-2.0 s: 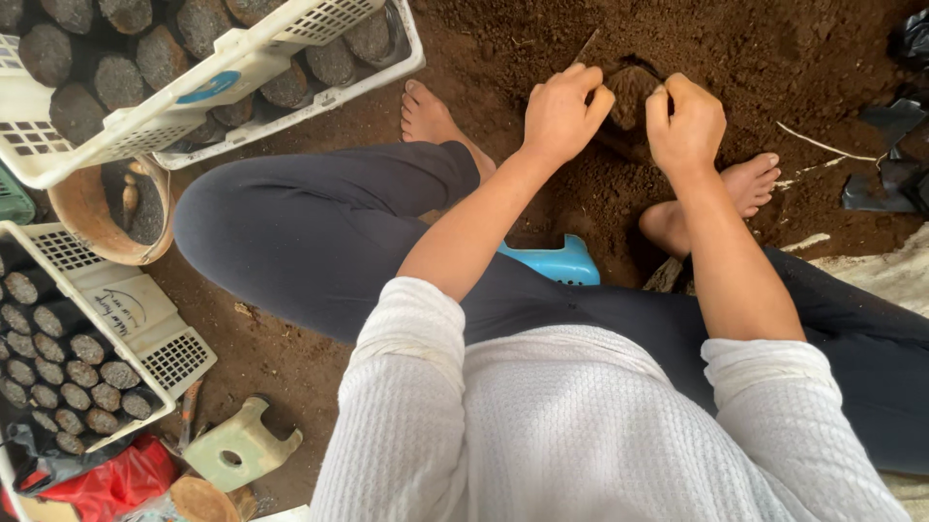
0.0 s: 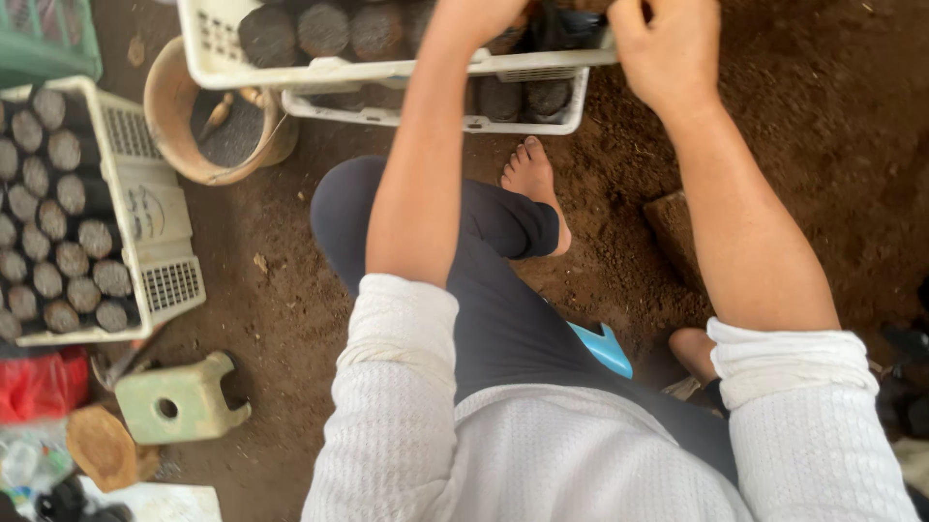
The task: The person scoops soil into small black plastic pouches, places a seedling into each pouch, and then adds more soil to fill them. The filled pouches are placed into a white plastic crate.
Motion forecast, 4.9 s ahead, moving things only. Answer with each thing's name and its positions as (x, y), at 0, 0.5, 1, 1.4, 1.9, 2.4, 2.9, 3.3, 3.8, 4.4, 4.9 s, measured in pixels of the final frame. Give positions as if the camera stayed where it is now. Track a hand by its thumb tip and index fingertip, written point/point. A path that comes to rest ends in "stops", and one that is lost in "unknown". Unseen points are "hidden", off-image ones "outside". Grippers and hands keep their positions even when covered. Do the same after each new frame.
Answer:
soil-filled black pouch: (570, 20) (658, 39) stops
crumpled black plastic pouch: outside outside outside outside outside outside (872, 247) (869, 360) stops
right hand: outside/(619, 9) (905, 182)/(900, 177) (922, 292)/outside outside outside outside (897, 276)/(919, 266) (883, 392)/(903, 393) outside outside outside

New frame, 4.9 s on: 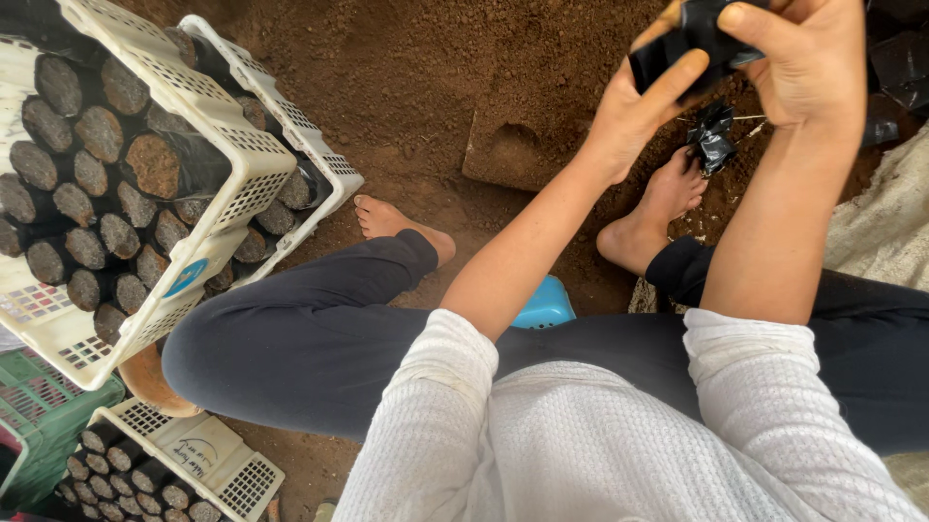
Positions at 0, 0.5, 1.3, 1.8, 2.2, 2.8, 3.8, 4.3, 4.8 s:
flat black plastic pouch: (665, 61) (675, 58) (627, 163) stops
black plastic planting pouch: (721, 26) outside (743, 22) (599, 22) (585, 39) (585, 57) (577, 43) (561, 52) (561, 62)
left hand: (673, 58)/(671, 26) (653, 63)/(632, 26) (666, 43)/(666, 25) (572, 38)/(570, 19) (562, 59)/(531, 44) (555, 67)/(529, 85) (538, 57)/(499, 39) (536, 62)/(508, 56) (537, 69)/(519, 91)
right hand: (753, 12)/(764, 8) outside outside (641, 31)/outside (634, 32)/(642, 36) (604, 35)/(643, 56) (563, 47)/(592, 23) (577, 36)/(614, 42) (584, 37)/(614, 67)

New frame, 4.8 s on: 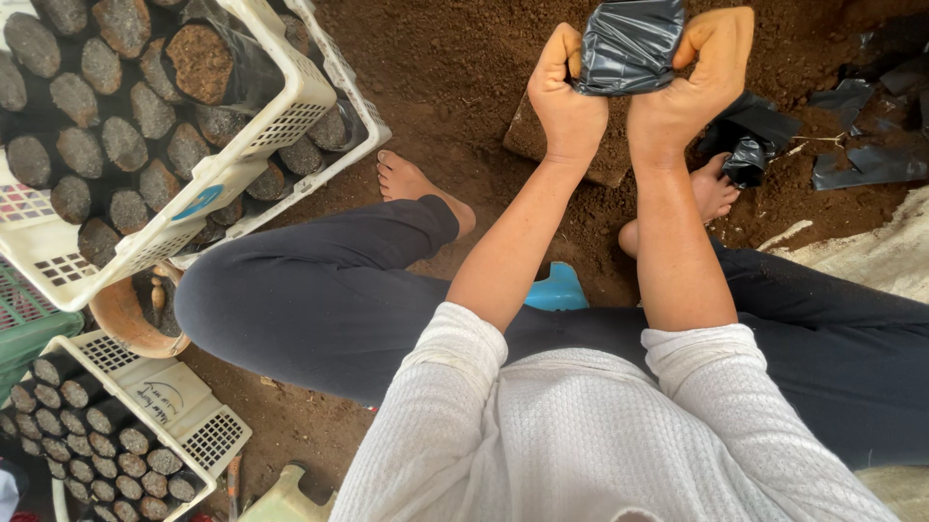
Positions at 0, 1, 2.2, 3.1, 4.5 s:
black plastic planting pouch: (630, 48) (607, 57) hidden (576, 69) (583, 79)
left hand: (602, 51)/(580, 70) (571, 52)/(581, 12) outside (565, 23)/(565, 15) (562, 94)/(578, 42)
right hand: (660, 26)/(683, 62) outside outside (598, 103)/(600, 90) (607, 121)/(603, 110)

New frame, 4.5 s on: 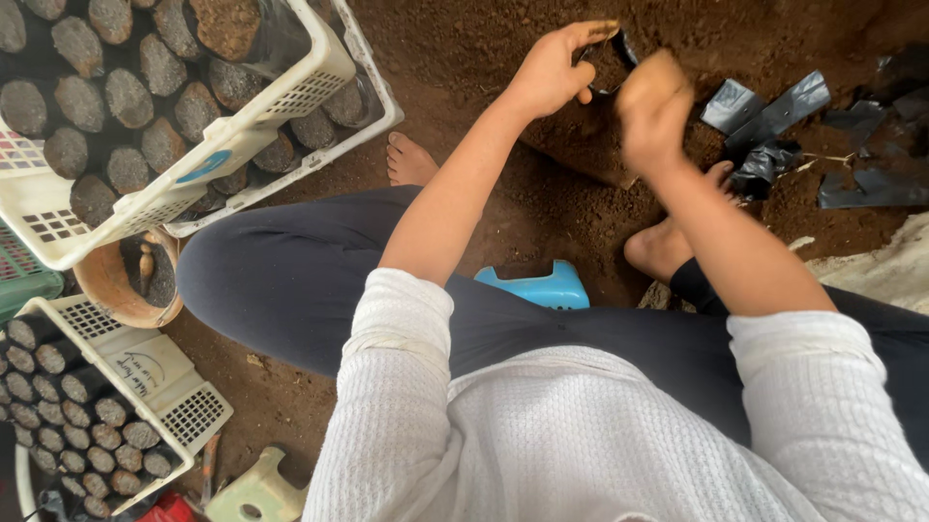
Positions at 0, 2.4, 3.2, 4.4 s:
black plastic planting pouch: (607, 61) (668, 27) (673, 35) (627, 118)
left hand: (584, 74)/(605, 22) (543, 9)/outside (569, 15)/outside (570, 63)/(559, 71)
right hand: (631, 101)/(627, 91) (664, 34)/(688, 17) (686, 25)/(701, 31) (628, 144)/(639, 140)

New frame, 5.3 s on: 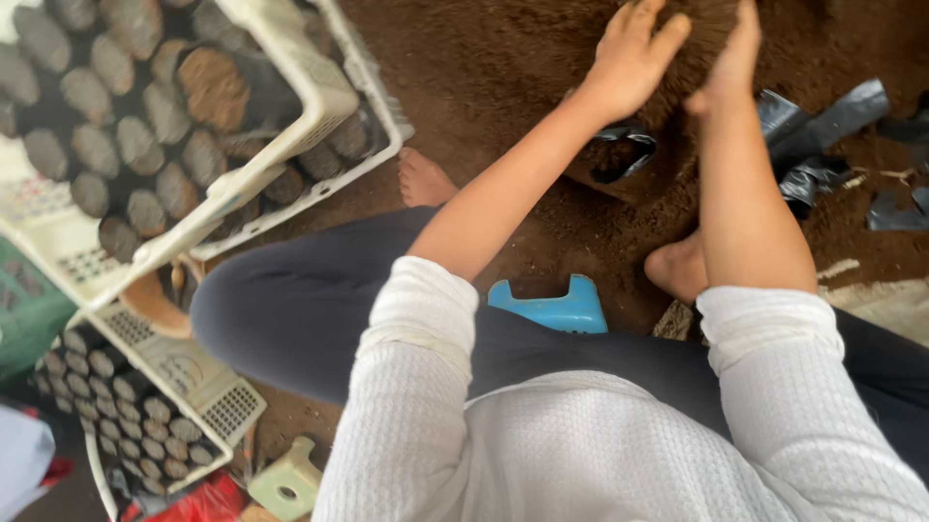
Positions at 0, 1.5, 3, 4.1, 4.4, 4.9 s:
black plastic planting pouch: (617, 152) (655, 97) (644, 101) (658, 114) (657, 117) (648, 117)
left hand: (693, 13)/outside (643, 87)/(638, 93) (616, 112)/(649, 69) (631, 117)/(647, 89) (638, 119)/(663, 79) (629, 123)/(666, 81)
right hand: outside (785, 37)/(733, 25) (659, 139)/(678, 117) (698, 101)/(700, 105) (689, 153)/(681, 122) (655, 174)/(656, 133)

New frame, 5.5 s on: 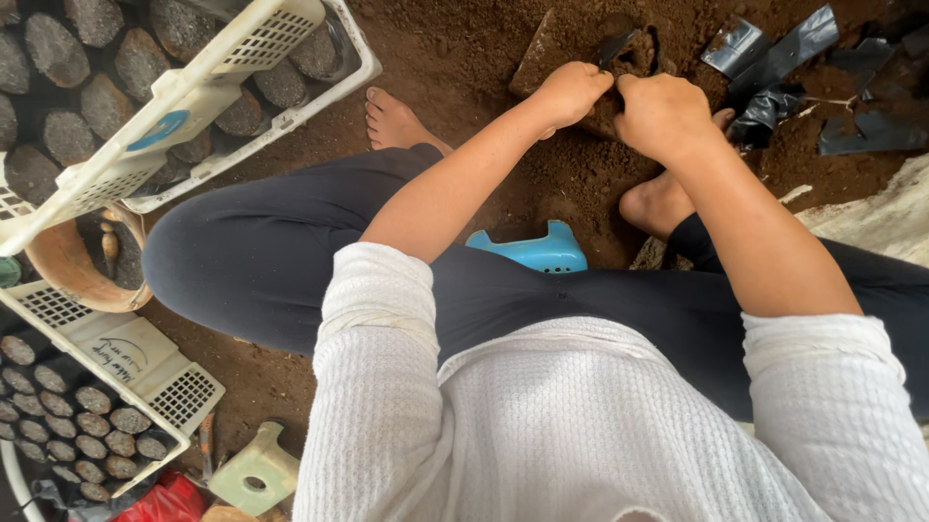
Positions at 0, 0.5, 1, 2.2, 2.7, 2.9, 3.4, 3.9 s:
black plastic planting pouch: (630, 58) (637, 57) (631, 58) (628, 54) (631, 50) (631, 43) (591, 46) (617, 56)
left hand: (610, 76)/(604, 94) (633, 34)/(624, 26) (630, 21)/(610, 7) (620, 30)/(611, 22) (611, 56)/(623, 29) (607, 49)/(613, 17) (577, 29)/(562, 37) (590, 53)/(576, 56)
right hand: (623, 123)/(628, 98) (647, 96)/(665, 60) (619, 80)/(653, 57) unknown

